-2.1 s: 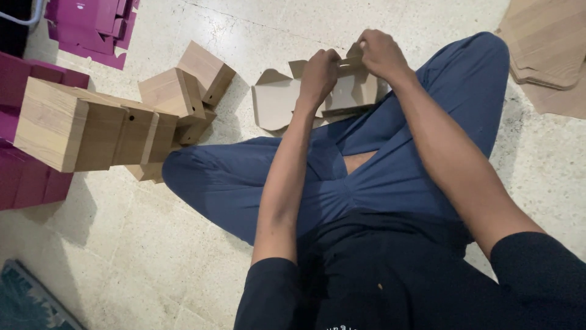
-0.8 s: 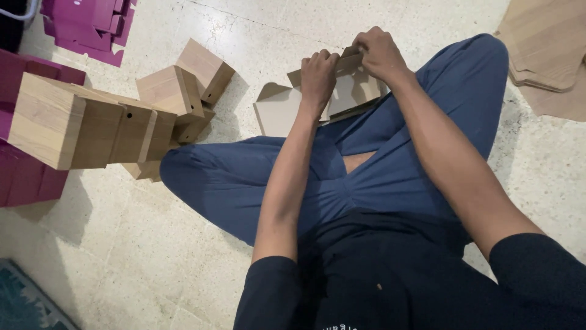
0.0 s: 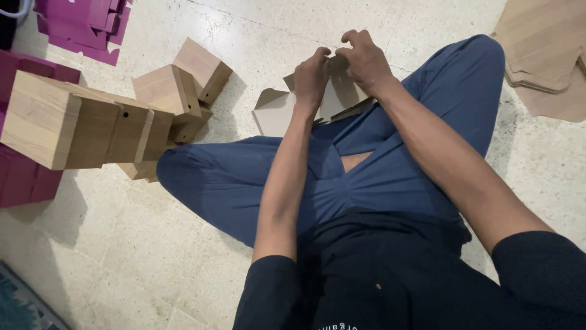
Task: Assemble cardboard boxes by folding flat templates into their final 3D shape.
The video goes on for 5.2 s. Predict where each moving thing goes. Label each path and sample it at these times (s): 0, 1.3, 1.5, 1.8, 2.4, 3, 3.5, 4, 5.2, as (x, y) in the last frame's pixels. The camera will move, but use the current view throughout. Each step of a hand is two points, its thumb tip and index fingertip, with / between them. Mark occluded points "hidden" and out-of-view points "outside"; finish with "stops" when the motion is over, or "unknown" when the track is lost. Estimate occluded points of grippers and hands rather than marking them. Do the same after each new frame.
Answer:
wood-pattern cardboard box: (337, 92) (330, 92) (333, 93) (337, 95) (343, 94) (339, 96) (345, 95) (344, 94) (349, 94)
left hand: (327, 59)/(328, 54) (299, 63)/(305, 69) (319, 71)/(322, 74) (332, 66)/(331, 71) (331, 67)/(339, 69) (333, 71)/(335, 67) (331, 67)/(336, 70) (332, 59)/(337, 66) (342, 65)/(342, 61)
right hand: (354, 60)/(341, 53) (358, 53)/(354, 54) (355, 57)/(354, 57) (350, 59)/(349, 59) (349, 62)/(350, 61) (357, 64)/(354, 61) (354, 62)/(352, 59) (352, 62)/(351, 62) (366, 61)/(357, 59)

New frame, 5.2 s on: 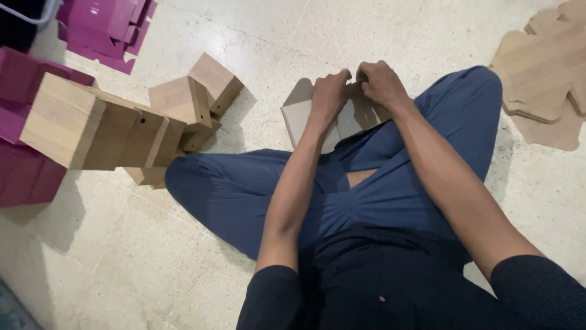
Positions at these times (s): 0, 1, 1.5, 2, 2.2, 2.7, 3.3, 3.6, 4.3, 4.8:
wood-pattern cardboard box: (352, 112) (337, 82) (331, 76) (330, 77) (333, 74) (330, 69) stops
left hand: (347, 85)/(347, 81) (322, 110)/(332, 113) (323, 94)/(325, 96) (308, 92)/(315, 88) (326, 90)/(330, 71) (328, 96)/(328, 96) (301, 108)/(304, 103) (317, 102)/(315, 100) (332, 97)/(325, 96) (329, 94)/(325, 99)
right hand: (369, 83)/(361, 81) (364, 62)/(357, 51) (346, 99)/(343, 96) (347, 98)/(344, 94) (349, 99)/(341, 93) (348, 102)/(345, 98) (349, 92)/(348, 92) (346, 96)/(345, 94) stops

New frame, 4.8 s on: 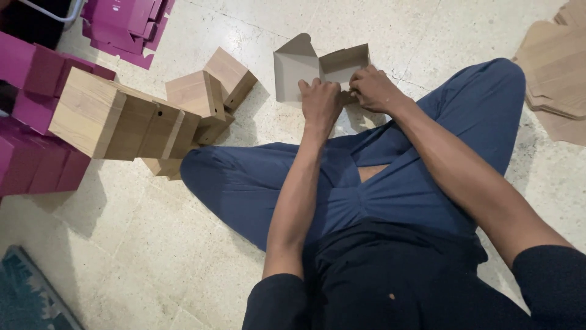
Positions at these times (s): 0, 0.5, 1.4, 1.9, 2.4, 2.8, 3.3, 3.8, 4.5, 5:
wood-pattern cardboard box: (337, 70) (338, 69) (353, 51) (348, 57) (354, 65) (353, 53) (357, 55) (356, 52) (362, 60) (361, 59)
left hand: (338, 92)/(334, 97) (342, 94)/(336, 95) (350, 93)/(348, 64) (345, 84)/(345, 79) (311, 78)/(310, 70) (314, 57)/(304, 38) (356, 87)/(356, 50) (349, 68)/(345, 51) (348, 85)/(349, 67) (350, 82)/(348, 67)
right hand: (354, 92)/(352, 91) (352, 93)/(350, 91) (352, 82)/(350, 63) (381, 35)/(381, 62) (424, 28)/(380, 21) (380, 47)/(387, 12) (380, 49)/outside (375, 54)/(402, 1) (393, 8)/outside (358, 51)/(362, 11)

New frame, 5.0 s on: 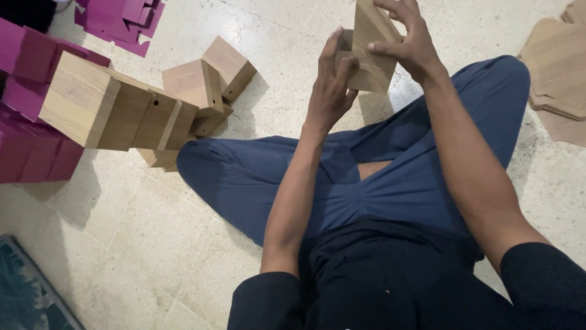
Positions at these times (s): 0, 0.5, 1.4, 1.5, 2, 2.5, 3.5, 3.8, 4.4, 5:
wood-pattern cardboard box: (370, 55) (363, 51) (361, 34) (376, 34) (368, 48) (361, 46) (376, 35) (374, 38) (368, 44) (352, 56)
left hand: (356, 78)/(356, 63) (357, 75)/(348, 41) (356, 65)/(310, 29) (316, 50)/(278, 16) (381, 75)/(342, 19) (368, 63)/(335, 23) (388, 67)/(370, 37) (382, 72)/(359, 51) (364, 74)/(324, 28) (328, 62)/(316, 31)
right hand: (368, 47)/(373, 5) (360, 76)/(369, 10) (378, 51)/(385, 26) (404, 37)/(390, 29) (386, 43)/(380, 19) (382, 54)/(395, 4) (393, 65)/outside (378, 76)/(420, 8) (395, 59)/(399, 0) (359, 73)/(383, 29)

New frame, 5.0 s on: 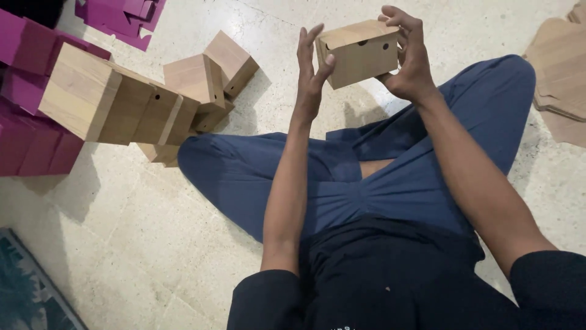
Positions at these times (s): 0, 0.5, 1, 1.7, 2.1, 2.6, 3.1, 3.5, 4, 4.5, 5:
wood-pattern cardboard box: (359, 53) (352, 62) (346, 57) (356, 50) (348, 41) (209, 39) (189, 58) (184, 70) stops
flat wood-pattern cardboard template: (560, 64) (560, 64) (560, 64) (560, 64) (560, 64) (560, 64) (560, 64) (560, 64) (560, 64) outside outside
left hand: (332, 59)/(321, 27) (340, 70)/(328, 43) (319, 58)/(319, 41) (335, 70)/(330, 54) (325, 61)/(322, 53) (235, 73)/(193, 68) (221, 85)/(179, 84) (245, 72)/(205, 61) (330, 69)/(338, 53) (358, 54)/(364, 39) (352, 65)/(358, 50)
right hand: (363, 71)/(389, 26) (362, 61)/(367, 33) (381, 35)/(377, 15) (363, 69)/(382, 29) (368, 50)/(374, 40) (232, 31)/(226, 14) (219, 50)/(211, 40) (247, 39)/(241, 23) (502, 13)/outside (552, 53)/(575, 46) outside

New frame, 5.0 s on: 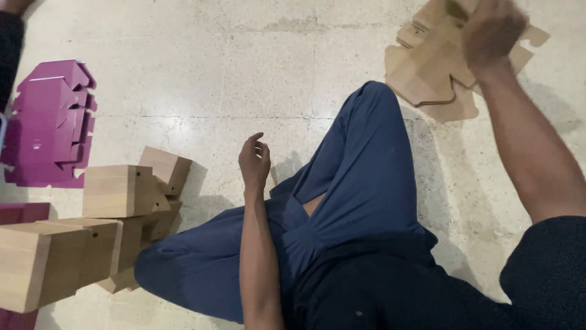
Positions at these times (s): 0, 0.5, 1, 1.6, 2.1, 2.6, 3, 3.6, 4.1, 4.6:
flat wood-pattern cardboard template: (440, 48) (252, 98) (251, 162) (246, 156) (247, 151) (240, 149) (243, 145) (247, 143) (246, 146) (242, 148)
left hand: (262, 146)/(261, 133) (237, 163)/(213, 149) (208, 179)/(195, 177) (241, 188)/(233, 194) (275, 205)/(261, 158) (262, 179)/(251, 162) (259, 171)/(244, 161) (277, 185)/(270, 172) (270, 191)/(262, 178) (255, 183)/(237, 165)
right hand: outside/(474, 6) (292, 50)/(293, 54) (292, 72)/(293, 69) (286, 198)/(261, 168) (290, 189)/(268, 170) (278, 154)/(275, 146) (283, 166)/(276, 160) (295, 190)/(274, 172) (287, 164)/(289, 150) (290, 155)/(285, 140)

